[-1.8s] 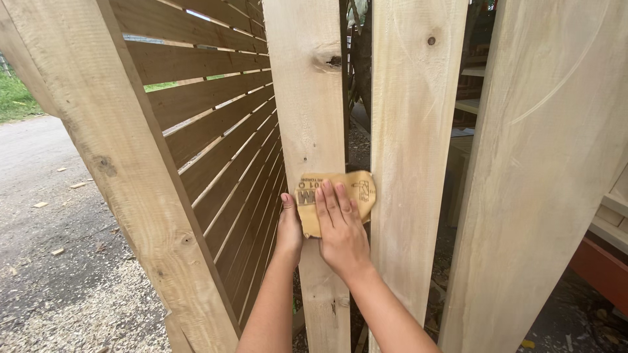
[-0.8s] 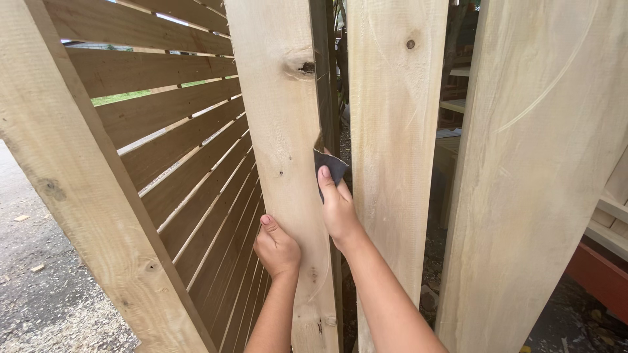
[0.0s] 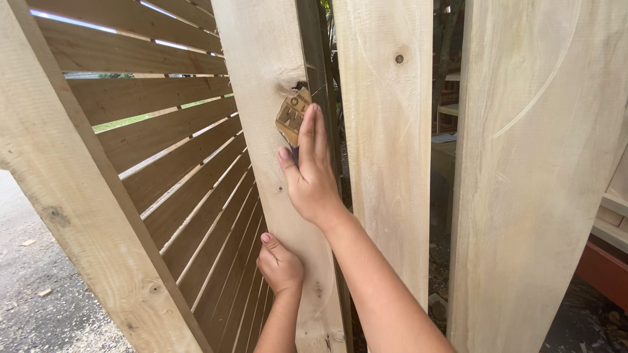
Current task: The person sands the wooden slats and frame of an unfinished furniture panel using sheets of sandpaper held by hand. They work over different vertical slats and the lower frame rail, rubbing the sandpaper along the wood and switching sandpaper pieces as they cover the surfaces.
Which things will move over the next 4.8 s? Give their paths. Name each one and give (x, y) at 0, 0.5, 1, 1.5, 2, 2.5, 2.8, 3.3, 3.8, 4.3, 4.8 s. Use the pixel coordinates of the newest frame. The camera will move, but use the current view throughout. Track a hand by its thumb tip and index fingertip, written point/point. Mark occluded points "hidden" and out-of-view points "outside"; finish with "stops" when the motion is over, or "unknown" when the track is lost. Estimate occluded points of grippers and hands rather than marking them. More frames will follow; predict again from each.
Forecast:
tan-backed sandpaper sheet: (294, 121) (302, 117) (298, 124) (307, 142) (308, 149) (309, 147) (330, 276) (329, 280) (331, 270) (333, 302) (332, 287)
left hand: (261, 219)/(285, 233) (260, 215)/(283, 224) (261, 212)/(285, 232) (263, 209)/(286, 231) (266, 160)/(283, 192) (263, 165)/(283, 195) (262, 165)/(280, 197) (261, 161)/(279, 202) (266, 198)/(281, 228) (264, 203)/(282, 231) (259, 194)/(280, 225)
right hand: (282, 151)/(313, 108) (294, 143)/(317, 106) (288, 154)/(315, 111) (297, 169)/(325, 130) (296, 168)/(324, 129) (295, 169)/(322, 130) (311, 275)/(337, 240) (310, 280)/(339, 245) (309, 267)/(337, 231) (313, 300)/(342, 267) (310, 290)/(339, 254)

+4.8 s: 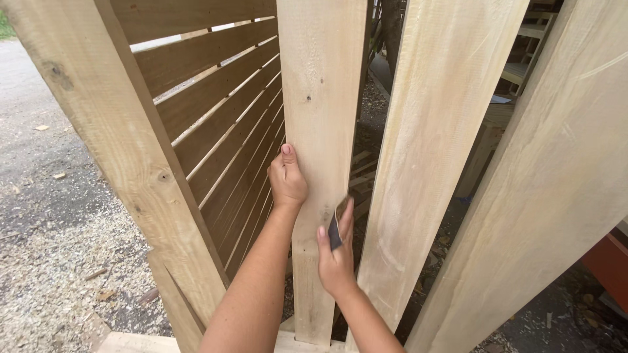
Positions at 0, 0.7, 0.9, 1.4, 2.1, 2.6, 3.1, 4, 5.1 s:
tan-backed sandpaper sheet: (339, 222) (323, 242) (322, 286) (312, 290) (312, 261) (303, 274) (335, 217) (315, 306) (355, 201)
left hand: (286, 108)/(299, 149) (247, 198)/(267, 191) (265, 216)/(292, 214) (250, 233)/(265, 231) (255, 237)/(273, 235) (260, 234)/(279, 235) (264, 227)/(286, 223) (260, 265)/(281, 260) (260, 249)/(284, 244)
right hand: (318, 220)/(352, 192) (317, 259)/(292, 240) (317, 300)/(292, 285) (303, 310)/(291, 287) (305, 280)/(294, 256) (297, 293)/(286, 270) (321, 246)/(297, 222) (316, 322)/(288, 309) (324, 231)/(324, 205)

